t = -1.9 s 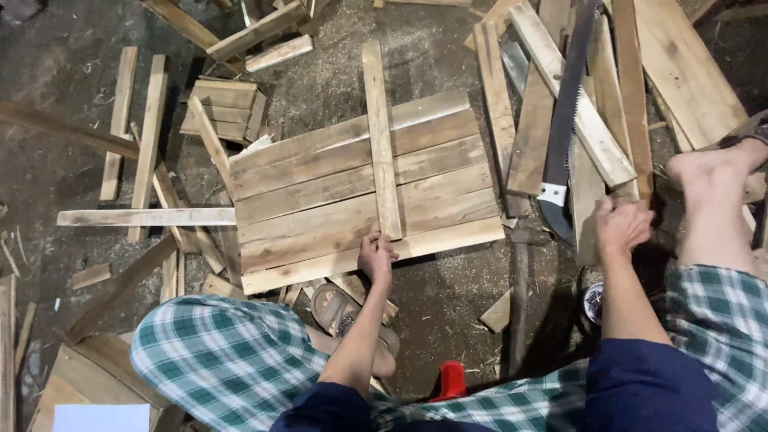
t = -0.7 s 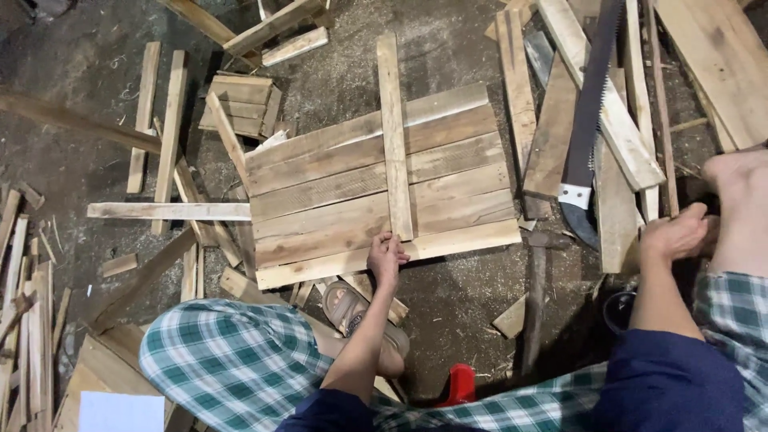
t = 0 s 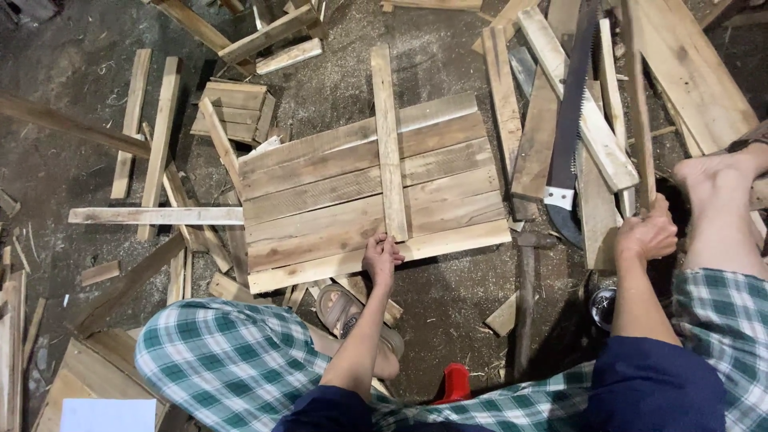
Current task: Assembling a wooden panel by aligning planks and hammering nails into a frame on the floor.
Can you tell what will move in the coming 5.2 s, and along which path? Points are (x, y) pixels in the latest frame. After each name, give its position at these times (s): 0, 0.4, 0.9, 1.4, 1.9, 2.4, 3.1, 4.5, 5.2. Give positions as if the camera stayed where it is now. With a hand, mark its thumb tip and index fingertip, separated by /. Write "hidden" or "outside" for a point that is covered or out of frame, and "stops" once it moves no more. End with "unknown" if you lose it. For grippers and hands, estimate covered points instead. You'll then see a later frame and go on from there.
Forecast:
wooden panel of joined planks: (371, 193) (371, 193) (371, 193) (371, 193) (368, 190) (371, 194) (366, 190) (337, 200) (339, 202)
pale wooden slat: (389, 143) (389, 142) (391, 141) (544, 96) (565, 134) stops
long brown wooden slat: (638, 94) (694, 97) (580, 104) (596, 133) (560, 137) (527, 153) (506, 153) (443, 129) (442, 128)
left hand: (391, 236)/(388, 238) (388, 235)/(388, 237) (412, 234)/(390, 225) (521, 217)/(510, 210) (412, 237)/(424, 247) (407, 237)/(418, 239) (393, 224)/(397, 223) (368, 250)/(372, 246) (370, 252)/(377, 248)
right hand: (644, 216)/(651, 203) (655, 189)/(657, 193) (580, 210)/(550, 213) (574, 230)/(550, 228) (555, 223)/(559, 224) (554, 229)/(548, 229) (529, 223)/(522, 219) (459, 230)/(461, 220) (456, 247)/(463, 231)

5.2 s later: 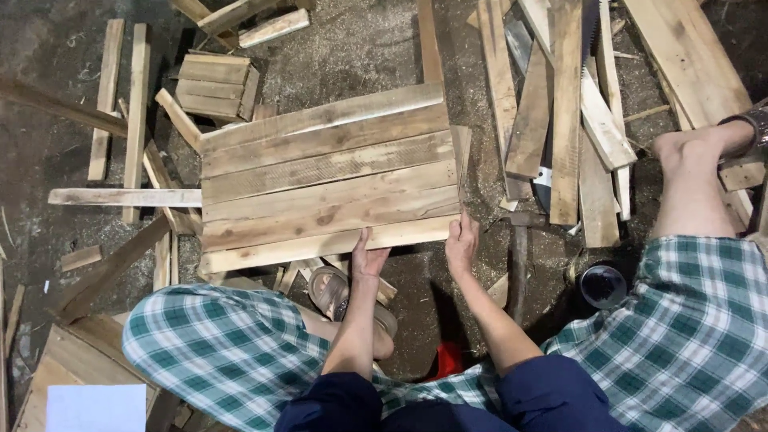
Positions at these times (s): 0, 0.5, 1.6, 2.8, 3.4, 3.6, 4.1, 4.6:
wooden panel of joined planks: (331, 179) (330, 176) (334, 169) (335, 127) stops
left hand: (364, 229)/(371, 225) (400, 224)/(411, 234) (404, 219)/(401, 226) (437, 62)/(423, 72) (440, 56)/(419, 69) (438, 58)/(419, 66) (442, 60)/(427, 67) (441, 63)/(429, 69)
right hand: (452, 223)/(460, 206) (472, 222)/(465, 222) (455, 219)/(465, 213) (453, 221)/(465, 212) (452, 224)/(467, 227) (456, 224)/(467, 227) stops

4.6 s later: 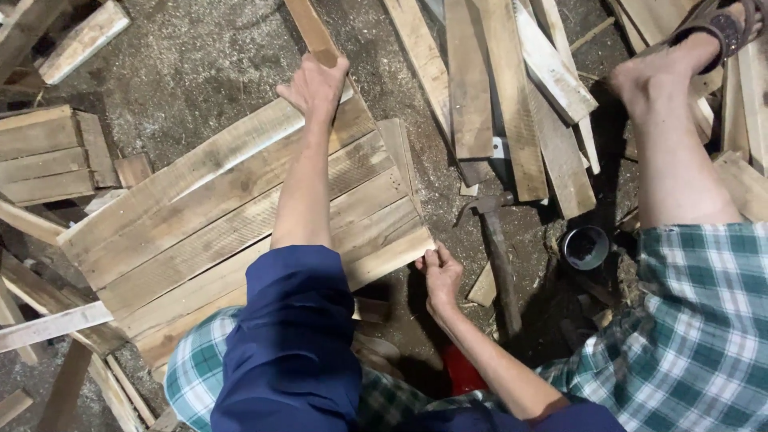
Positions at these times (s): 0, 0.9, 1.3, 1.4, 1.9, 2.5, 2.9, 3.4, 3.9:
wooden panel of joined planks: (248, 230) (261, 229) (261, 228) (260, 216) (265, 220) (273, 234) (270, 235) (270, 227) (268, 237)
long brown wooden slat: (355, 109) (358, 121) (361, 119) (365, 119) (380, 144) (392, 149) (379, 148) (354, 149) (356, 143)
left hand: (339, 58)/(326, 68) (380, 201)/(371, 199) (372, 252)/(378, 259) (349, 255)/(360, 255) (340, 256)/(354, 253) (341, 268)/(355, 260) (332, 266)/(343, 255) (344, 259)/(348, 250) (356, 273)/(354, 266)
right hand: (428, 253)/(440, 242) (432, 246)/(434, 235) (433, 245)/(431, 233) (433, 241)/(431, 232) (473, 228)/(470, 224) (467, 233)/(474, 203) (422, 253)/(429, 240) (417, 256)/(412, 247) (423, 258)/(421, 248)

